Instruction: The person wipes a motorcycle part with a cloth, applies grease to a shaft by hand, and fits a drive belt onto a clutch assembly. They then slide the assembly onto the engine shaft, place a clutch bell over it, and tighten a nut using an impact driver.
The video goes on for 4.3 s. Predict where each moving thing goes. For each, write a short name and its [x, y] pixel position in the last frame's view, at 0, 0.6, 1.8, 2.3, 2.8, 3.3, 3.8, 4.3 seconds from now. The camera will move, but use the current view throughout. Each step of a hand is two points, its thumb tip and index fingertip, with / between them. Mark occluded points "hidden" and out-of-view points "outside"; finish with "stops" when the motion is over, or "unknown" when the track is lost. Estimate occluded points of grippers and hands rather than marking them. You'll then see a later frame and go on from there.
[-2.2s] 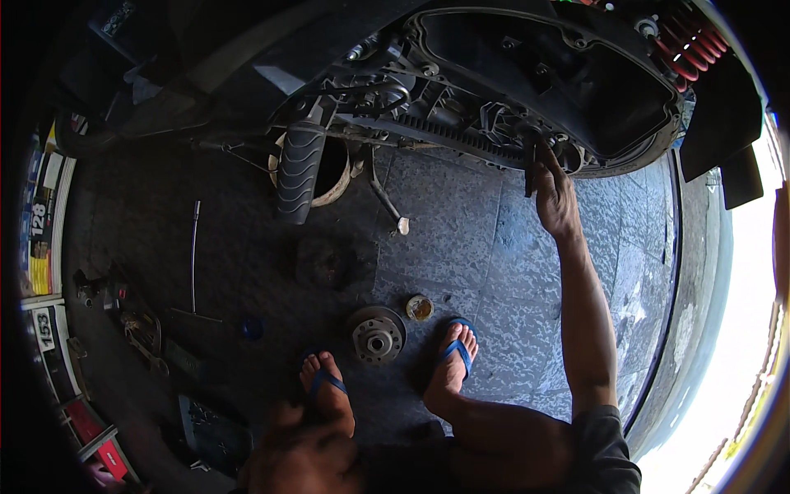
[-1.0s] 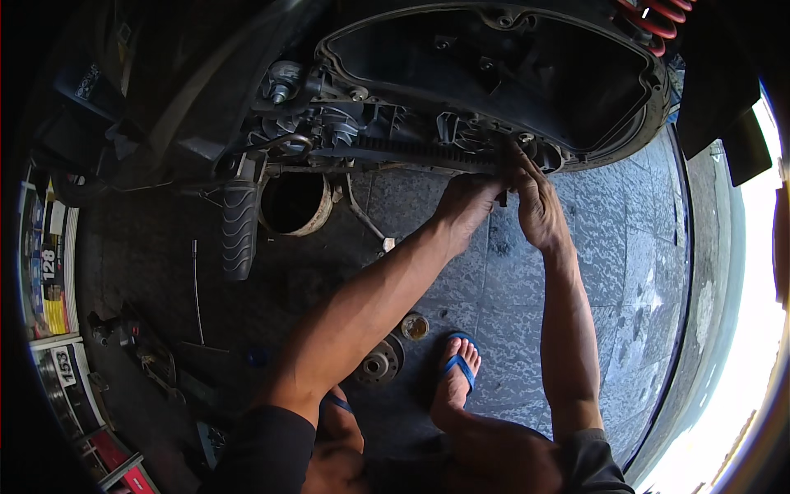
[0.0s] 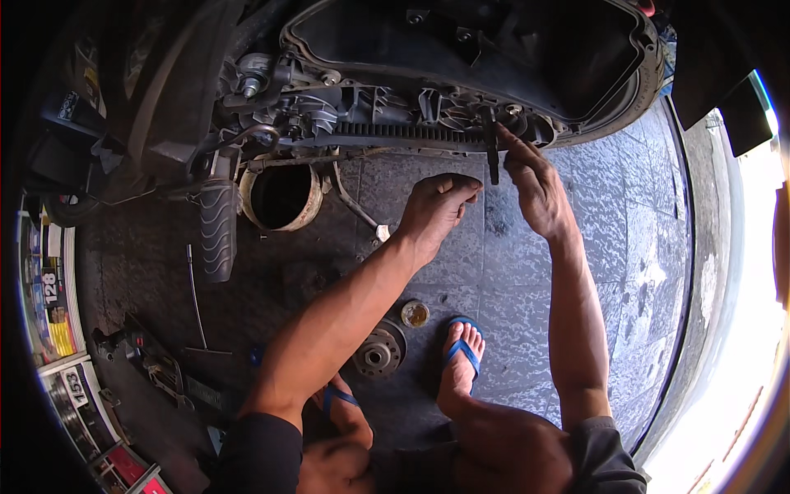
metal clutch pulley assembly: [379, 350] [379, 350] [379, 350] [381, 343] [381, 342] [381, 344] [377, 344] [373, 246]
black toothed drive belt: [407, 133] [407, 133] [407, 133] [407, 133] [407, 133] [402, 133] [419, 154] [378, 181]
left hand: [473, 183]/[479, 188] [469, 200]/[461, 195] [415, 284]/[404, 291] [394, 363]/[367, 319] [393, 339]/[355, 315] [387, 340]/[349, 319] [385, 340]/[345, 321] [354, 233]/[343, 220]
right hand: [525, 164]/[504, 127] [545, 196]/[530, 165] [498, 292]/[501, 263] [496, 291]/[496, 272] [490, 208]/[540, 206] [487, 138]/[557, 158] [482, 209]/[546, 188] [447, 265]/[512, 230]

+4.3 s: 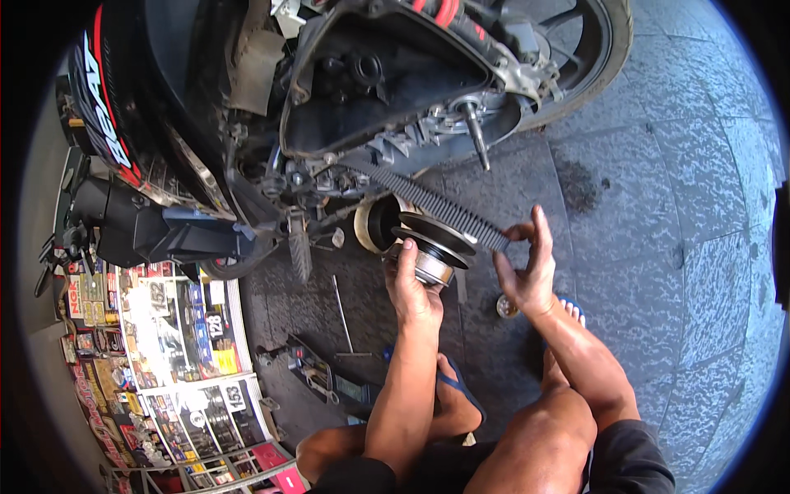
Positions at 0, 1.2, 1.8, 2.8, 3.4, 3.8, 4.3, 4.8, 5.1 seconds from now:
metal clutch pulley assembly: [428, 249] [443, 233] [456, 235] [473, 222] [485, 186] [482, 188] [481, 162] [479, 155] [481, 151]
black toothed drive belt: [422, 199] [403, 205] [408, 201] [415, 191] [424, 170] [424, 169] [424, 153] [418, 148] [417, 146]
left hand: [404, 243]/[410, 235] [359, 219]/[398, 186] [386, 211]/[417, 198] [383, 206]/[428, 192] [399, 187]/[427, 175] [411, 187]/[439, 190] [417, 158]/[448, 169] [416, 145]/[442, 153] [405, 145]/[425, 160]
right hand: [501, 253]/[537, 205] [482, 246]/[487, 202] [494, 226]/[482, 208] [491, 269]/[531, 209] [516, 225]/[549, 154] [523, 223]/[557, 153] [525, 194]/[556, 125] [521, 180]/[554, 137] [520, 177]/[552, 137]

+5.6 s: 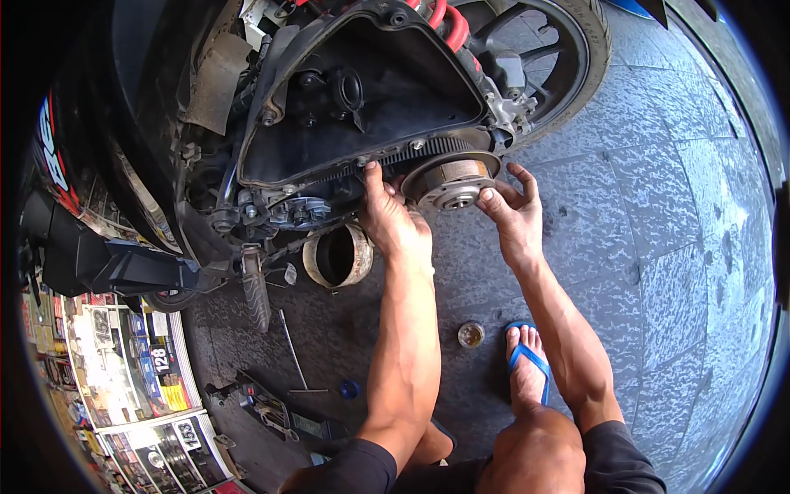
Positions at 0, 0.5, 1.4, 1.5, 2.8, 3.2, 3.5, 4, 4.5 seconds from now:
black toothed drive belt: [377, 165] [372, 200] stops
dark round clutch bell: hidden hidden hidden hidden [317, 467] outside [451, 461] [477, 278] [456, 204]
left hand: [365, 164]/[381, 188] [409, 185]/[434, 203] [408, 408]/[407, 406] [394, 418]/[395, 415] [302, 472]/[313, 446] [214, 449]/[275, 470] [369, 374]/[422, 386] [436, 258]/[441, 255] [439, 223]/[426, 196]
right hand: [484, 190]/[508, 165] [483, 186]/[505, 173] [571, 293]/[581, 273] [562, 281]/[568, 265] [387, 414]/[343, 335] outside outside/[571, 283] [510, 281]/[500, 243] [497, 192]/[472, 189]

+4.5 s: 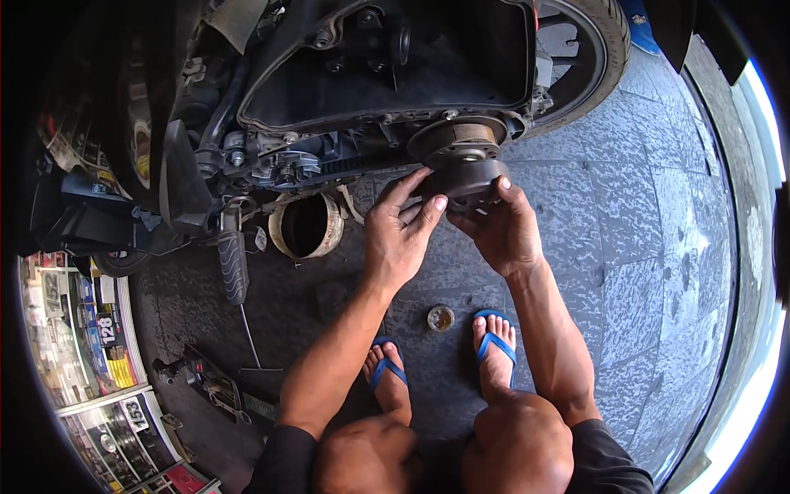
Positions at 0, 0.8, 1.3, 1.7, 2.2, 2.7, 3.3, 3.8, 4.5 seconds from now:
dark round clutch bell: [464, 183] [462, 156] [461, 147] stops
left hand: [443, 199]/[428, 170] [440, 174]/[422, 154] [438, 169]/[419, 150] [386, 255]/[385, 261] [396, 438]/[382, 456] [330, 418]/[343, 445] [292, 446]/[296, 448] [286, 452]/[291, 447] [288, 444]/[294, 449]
right hand: [506, 178]/[472, 172] [507, 151]/[472, 150] [514, 145]/[462, 143] [529, 167]/[503, 179] [508, 245]/[499, 247] [462, 235]/[461, 229] [400, 344]/[417, 309] [393, 341]/[415, 286] [417, 375]/[414, 332]

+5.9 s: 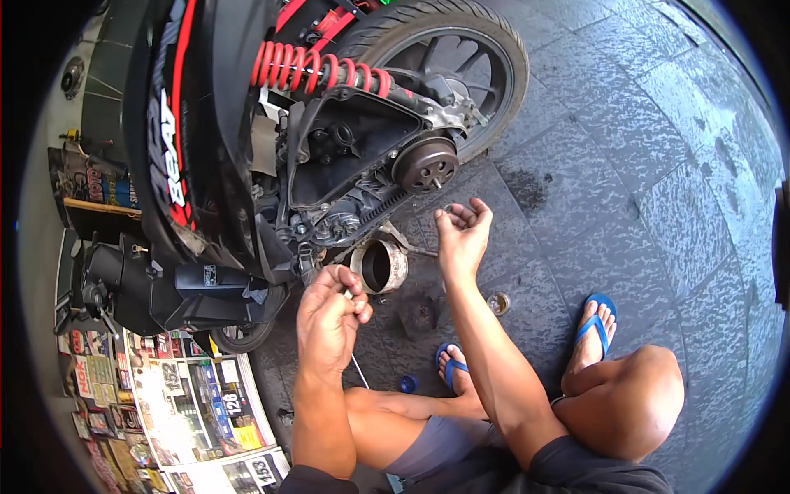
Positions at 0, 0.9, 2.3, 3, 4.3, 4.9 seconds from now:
small steel nut: [348, 294] [368, 270] [373, 246] [441, 193] [439, 185] [438, 186]
thin metal washer: [447, 210] [437, 188] hidden hidden hidden hidden
left hand: [353, 303]/[347, 281] [373, 270]/[370, 257] [350, 242]/[366, 240] [376, 245]/[372, 239] [378, 247]/[377, 241] [385, 246]/[381, 240]
right hand: [435, 211]/[467, 198] [430, 188]/[466, 177] [375, 258]/[395, 220] [436, 196]/[465, 183] [437, 187]/[465, 175] [436, 204]/[473, 177]

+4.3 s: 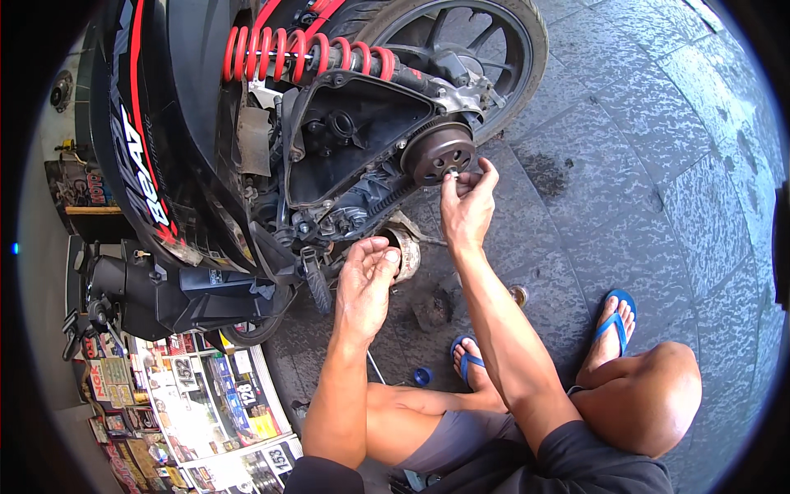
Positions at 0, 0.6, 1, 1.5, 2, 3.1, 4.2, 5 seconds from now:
small steel nut: [453, 174] [453, 176] [452, 176] hidden hidden [440, 184] stops
left hand: [388, 250]/[387, 241] [395, 249]/[391, 240] [398, 249]/[393, 240] [491, 150]/[480, 149] [527, 70]/[516, 69] [402, 160]/[457, 178] [407, 149]/[434, 176] [417, 156]/[407, 184]
right hand: [451, 176]/[481, 162] [451, 195]/[491, 165] [462, 171]/[494, 165] [447, 175]/[491, 165] [442, 180]/[487, 172] [443, 181]/[482, 179] [443, 176]/[443, 181] [439, 178]/[469, 184]

